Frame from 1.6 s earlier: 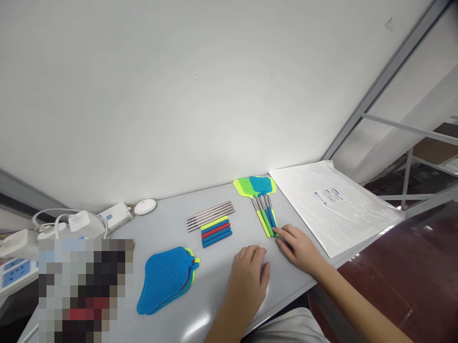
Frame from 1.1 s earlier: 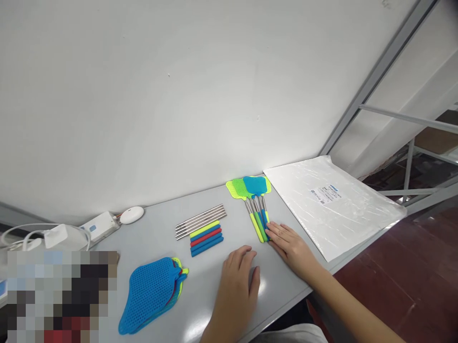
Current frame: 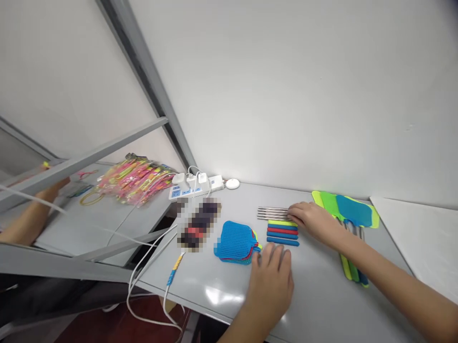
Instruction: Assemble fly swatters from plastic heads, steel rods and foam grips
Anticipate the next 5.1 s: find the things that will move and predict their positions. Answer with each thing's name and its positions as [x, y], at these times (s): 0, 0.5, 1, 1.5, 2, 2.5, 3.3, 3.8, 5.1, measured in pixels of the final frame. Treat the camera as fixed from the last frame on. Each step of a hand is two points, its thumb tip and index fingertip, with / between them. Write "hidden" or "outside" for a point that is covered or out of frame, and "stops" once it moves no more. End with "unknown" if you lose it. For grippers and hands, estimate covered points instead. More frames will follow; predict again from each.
blue foam grip: [283, 242] [291, 256] [300, 271] [287, 275] [292, 276] [289, 271] hidden hidden [296, 278]
telescopic steel rod: [276, 209] [277, 207] [344, 206] [355, 265] [342, 264] [309, 259] hidden hidden [283, 258]
left hand: [288, 270]/[289, 252] [289, 271]/[290, 253] [292, 275]/[298, 264] [293, 278]/[294, 267] [295, 279]/[299, 272] [288, 273]/[296, 265] [288, 273]/[295, 272] [289, 273]/[296, 270] [237, 261]/[236, 245]
right hand: [290, 216]/[289, 219] [276, 206]/[277, 209] [334, 206]/[333, 203] [358, 250]/[358, 253] [334, 252]/[332, 254] [299, 261]/[293, 253] [285, 252]/[294, 275] [287, 252]/[291, 273] [284, 272]/[279, 264]

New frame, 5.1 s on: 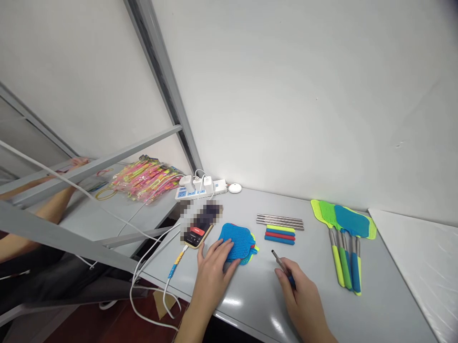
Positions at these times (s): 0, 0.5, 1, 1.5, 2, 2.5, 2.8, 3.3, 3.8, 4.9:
blue foam grip: [291, 279] [297, 286] [304, 294] [311, 302] [309, 301] hidden hidden hidden hidden outside
telescopic steel rod: [279, 260] [270, 250] [284, 246] [308, 251] [313, 250] [284, 271] [284, 272] [281, 273] [293, 274] [278, 288]
blue plastic swatter head: [237, 241] [242, 246] [255, 256] [282, 254] [283, 255] [240, 240] [244, 243] [245, 243] [256, 238] [241, 256]
left hand: [236, 260]/[236, 245] [237, 267]/[243, 263] [233, 264]/[239, 254] [232, 264]/[239, 261] [301, 280]/[299, 271] [256, 245]/[267, 248] [264, 251]/[273, 256] [266, 256]/[275, 259] [274, 253]/[285, 256] [270, 279]/[279, 281]
right hand: [278, 272]/[275, 265] [268, 255]/[268, 245] [277, 252]/[280, 266] [301, 258]/[304, 274] [304, 259]/[301, 268] [289, 279]/[285, 282] [288, 279]/[283, 278] [284, 280]/[279, 285] [297, 278]/[295, 300] [282, 293]/[289, 325]

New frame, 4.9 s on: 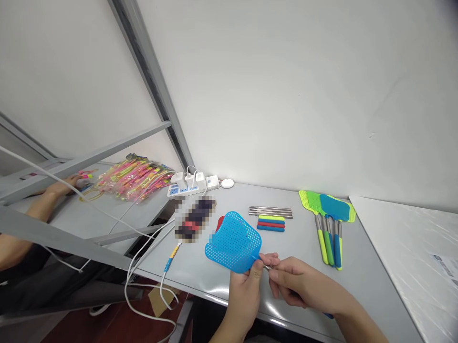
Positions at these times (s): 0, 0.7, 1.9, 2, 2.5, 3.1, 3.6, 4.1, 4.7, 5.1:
blue foam grip: [328, 314] hidden [365, 280] [361, 279] [379, 281] [400, 283] [363, 269] [346, 270] [341, 274] [321, 265]
telescopic steel rod: [268, 268] [253, 254] [261, 232] [255, 225] [243, 214] [208, 191] [219, 190] [235, 192] [253, 218] [280, 230]
blue plastic swatter head: [234, 243] [181, 229] [174, 189] [164, 176] [137, 154] hidden hidden [149, 122] [166, 167] [216, 184]
left hand: [260, 261]/[269, 262] [219, 236]/[225, 238] [267, 229]/[279, 231] [273, 228]/[287, 238] [241, 208]/[253, 214] [267, 214]/[279, 223] [250, 201]/[261, 204] [281, 216]/[293, 225] [184, 180]/[206, 175] [230, 192]/[239, 195]
right hand: [271, 271]/[278, 297] [280, 267]/[298, 284] [301, 254]/[310, 264] [297, 249]/[305, 260] [335, 268]/[345, 281] [327, 255]/[333, 265] [353, 266]/[357, 271] [338, 267]/[344, 277] [331, 270]/[334, 278] [316, 264]/[323, 277]

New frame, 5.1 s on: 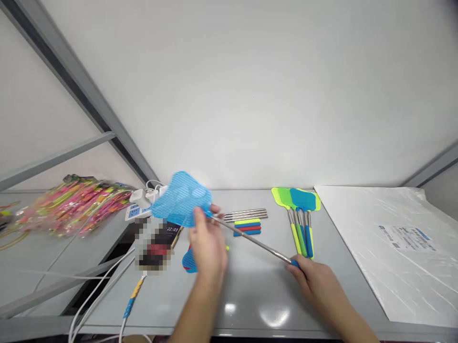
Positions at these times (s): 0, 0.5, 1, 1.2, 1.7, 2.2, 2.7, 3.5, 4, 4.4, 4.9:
blue foam grip: [296, 264] [301, 253] [306, 243] [308, 239] [307, 242] hidden hidden hidden hidden hidden hidden
telescopic steel rod: [252, 239] [258, 252] [303, 225] [305, 217] [302, 215] [301, 214] hidden hidden hidden hidden hidden
blue plastic swatter head: [180, 200] [217, 219] [293, 196] [300, 196] [296, 196] stops
blue foam grip: [248, 232] [248, 232] [248, 232] [248, 232] [248, 232] [248, 232] [248, 232] [250, 245] [251, 260] [253, 264] [260, 268]
telescopic steel rod: [245, 211] [245, 211] [245, 211] [245, 211] [245, 211] [245, 211] [245, 211] [241, 210] [286, 226] [291, 253] [281, 254]
red foam grip: [248, 229] [248, 229] [248, 229] [248, 229] [248, 229] [248, 229] [248, 229] [247, 239] [248, 233] stops
left hand: [191, 210]/[203, 212] [234, 232]/[253, 238] [276, 235]/[282, 236] [285, 251]/[293, 254] [288, 256]/[295, 259] [288, 256]/[293, 260] [263, 251]/[266, 239] [248, 256]/[251, 248] [253, 267]/[251, 253] [254, 268]/[256, 259] [261, 272]/[263, 264]
right hand: [290, 264]/[298, 276] [267, 262]/[273, 285] [310, 238]/[306, 234] [317, 226]/[315, 221] [308, 224]/[306, 216] [304, 224]/[303, 220] [275, 211]/[274, 208] [243, 208]/[243, 210] [290, 222]/[287, 219] [293, 251]/[290, 247] [280, 256]/[277, 255]

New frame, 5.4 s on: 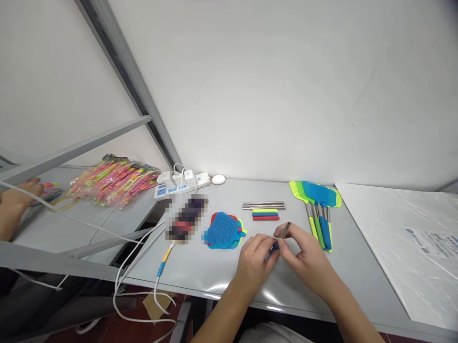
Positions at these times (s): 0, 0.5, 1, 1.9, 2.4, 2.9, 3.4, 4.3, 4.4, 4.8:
blue foam grip: [273, 248] [276, 251] hidden hidden [270, 239] [272, 254] [260, 251] [277, 256] stops
telescopic steel rod: [283, 233] hidden hidden hidden [248, 228] [244, 239] [242, 236] [251, 242] [252, 245] [253, 245]
left hand: [277, 249]/[278, 246] [283, 254]/[282, 249] [281, 254]/[282, 251] [276, 252]/[282, 250] [270, 240]/[268, 232] [224, 222]/[239, 231] [230, 216]/[240, 237] [222, 231]/[212, 218] [223, 231]/[214, 217] [224, 231]/[217, 219]
right hand: [281, 240]/[278, 239] [283, 220]/[284, 241] [281, 230]/[281, 247] [278, 230]/[280, 247] [273, 243]/[269, 230] [275, 260]/[271, 261] [267, 252]/[270, 274] [277, 261]/[274, 255] [278, 263]/[274, 256] [278, 264]/[275, 259]

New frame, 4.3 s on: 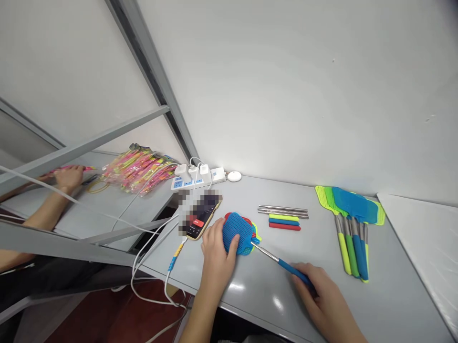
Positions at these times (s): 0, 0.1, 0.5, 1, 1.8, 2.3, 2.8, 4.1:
blue foam grip: [296, 273] [297, 277] [298, 275] [296, 276] [319, 284] [329, 282] [338, 290] [311, 335]
telescopic steel rod: [266, 252] [267, 256] [268, 255] [266, 257] [284, 266] [293, 268] [304, 275] [287, 291]
blue plastic swatter head: [238, 232] [240, 234] [241, 233] [239, 234] [238, 246] [244, 247] [253, 251] [253, 232]
left hand: [235, 236]/[226, 219] [236, 236]/[227, 219] [237, 236]/[231, 221] [236, 236]/[231, 220] [238, 243]/[232, 227] [246, 244]/[244, 232] [258, 248]/[254, 234] [265, 252]/[279, 256]
right hand: [296, 281]/[291, 271] [296, 283]/[292, 273] [296, 284]/[293, 276] [294, 284]/[292, 276] [322, 290]/[315, 280] [339, 292]/[325, 276] [343, 297]/[339, 305] [300, 307]/[304, 341]

